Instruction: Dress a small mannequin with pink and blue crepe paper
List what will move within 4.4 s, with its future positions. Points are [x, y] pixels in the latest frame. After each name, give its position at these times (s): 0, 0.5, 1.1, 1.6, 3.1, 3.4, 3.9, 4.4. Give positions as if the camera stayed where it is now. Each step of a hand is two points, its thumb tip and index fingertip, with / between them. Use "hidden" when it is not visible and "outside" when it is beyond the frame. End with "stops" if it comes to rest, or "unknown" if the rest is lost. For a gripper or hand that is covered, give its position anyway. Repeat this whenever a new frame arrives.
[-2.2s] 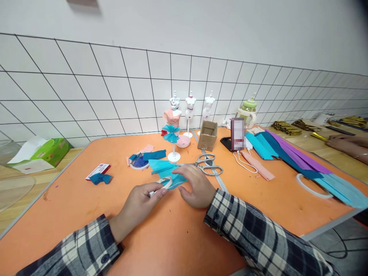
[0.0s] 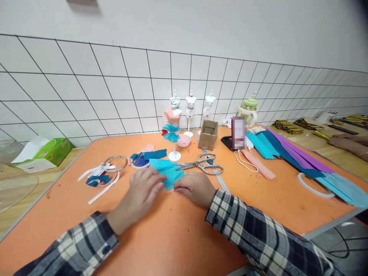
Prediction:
left hand: [157, 182]/[162, 179] [169, 199]/[170, 207] [156, 176]/[159, 182] [161, 181]/[165, 177] [173, 205]/[176, 174] [174, 202]/[176, 173] [172, 198]/[176, 176] [172, 198]/[176, 176]
right hand: [175, 188]/[175, 190] [171, 200]/[174, 203] [176, 189]/[173, 193] [201, 158]/[200, 160] [175, 177]/[177, 173] [175, 179]/[177, 171] [204, 157]/[202, 157] [204, 160]/[202, 160]

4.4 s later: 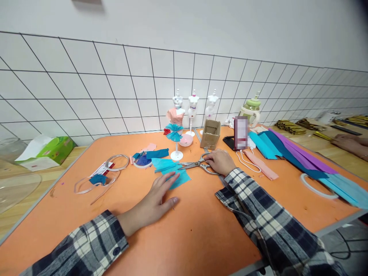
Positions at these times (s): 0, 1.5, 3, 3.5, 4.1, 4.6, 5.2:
light blue crepe paper piece: [179, 177] [179, 177] [179, 177] [179, 177] [174, 182] [172, 186] [172, 183]
light blue crepe paper piece: [161, 164] [161, 164] [161, 164] [161, 164] [161, 164] [161, 165] [149, 164]
left hand: [175, 197]/[179, 176] [173, 195]/[178, 191] [172, 196]/[178, 191] [173, 195]/[178, 190] [170, 195]/[177, 195] [164, 179]/[166, 173] [177, 208]/[173, 207]
right hand: [206, 160]/[204, 160] [205, 161]/[201, 157] [205, 167]/[207, 168] [206, 164]/[205, 168] [184, 194]/[185, 189] [181, 197]/[178, 196] [183, 199]/[183, 197]

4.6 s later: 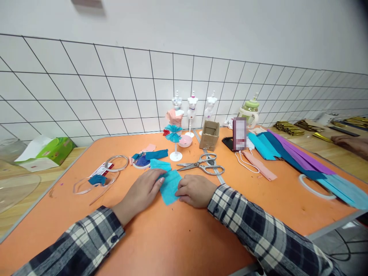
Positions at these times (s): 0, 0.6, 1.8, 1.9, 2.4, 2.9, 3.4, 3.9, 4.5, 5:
light blue crepe paper piece: [160, 166] [148, 164] stops
left hand: [163, 179]/[165, 173] [176, 208]/[172, 208] [172, 195]/[171, 199] [171, 196]/[172, 199] [171, 194]/[171, 198] [170, 194]/[170, 198] [170, 193]/[171, 196] [170, 193]/[171, 194] [170, 193]/[172, 192] [168, 194]/[174, 188]
right hand: [180, 198]/[177, 196] [182, 199]/[182, 197] [181, 192]/[180, 195] stops

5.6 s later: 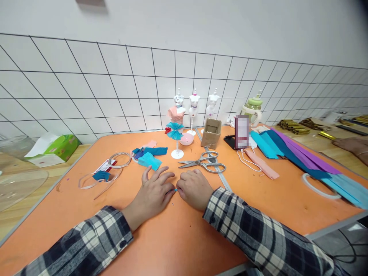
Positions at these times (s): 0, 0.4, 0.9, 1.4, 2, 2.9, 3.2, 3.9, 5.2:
light blue crepe paper piece: [175, 189] [168, 180] [177, 188] [169, 178] [167, 178] [168, 172] [172, 175] [177, 177] [180, 200]
left hand: [173, 189]/[173, 193] [165, 181]/[166, 183] [169, 189]/[174, 190] [165, 181]/[166, 182] [164, 181]/[164, 183] [167, 174]/[165, 180] [171, 177]/[170, 181] [173, 182]/[174, 185] [168, 195]/[177, 198]
right hand: [178, 188]/[180, 189] [194, 166]/[196, 167] [178, 183]/[181, 187] [203, 159]/[202, 159] [208, 165]/[207, 166] [177, 185]/[178, 186] [171, 181]/[173, 183] [171, 180]/[177, 184] [174, 195]/[176, 194]

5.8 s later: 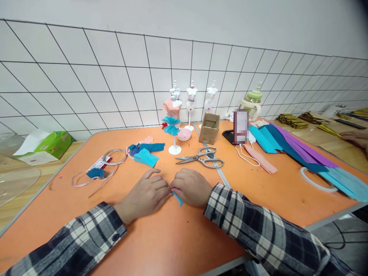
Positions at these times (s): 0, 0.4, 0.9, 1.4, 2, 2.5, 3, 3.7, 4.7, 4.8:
light blue crepe paper piece: [176, 196] [174, 183] [173, 191] [172, 188] [173, 193] [173, 192] [173, 188] [174, 182] [170, 181] [170, 182]
left hand: [170, 191]/[168, 195] [167, 187]/[165, 189] [167, 188]/[164, 191] [168, 185]/[167, 188] [169, 191]/[168, 195] [169, 190]/[167, 195] [167, 189]/[165, 193] [170, 183]/[167, 188] [168, 177]/[164, 190] [168, 175]/[164, 189]
right hand: [172, 189]/[173, 191] [171, 188]/[171, 177] [172, 188]/[173, 187] [174, 187]/[171, 185] [173, 190]/[170, 190] [172, 189]/[168, 189] [174, 188]/[167, 192] [171, 185]/[172, 181] [170, 183]/[174, 183] [170, 183]/[174, 184]

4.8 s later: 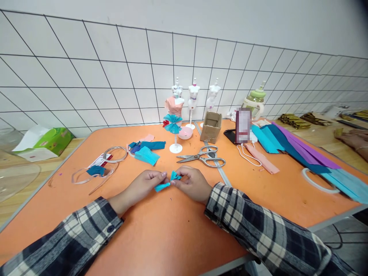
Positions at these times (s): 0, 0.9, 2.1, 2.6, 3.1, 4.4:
light blue crepe paper piece: [171, 181] [170, 176] [173, 169] [175, 171] [172, 182] [174, 180]
left hand: [169, 174]/[165, 188] [172, 176]/[169, 177] [172, 178]/[173, 182] [171, 177]/[174, 183] [168, 174]/[167, 178] [162, 158]/[159, 150]
right hand: [171, 182]/[175, 183] [174, 174]/[176, 169] [179, 175]/[178, 175] [174, 177]/[174, 174] [170, 186]/[171, 184] [172, 185]/[175, 183]

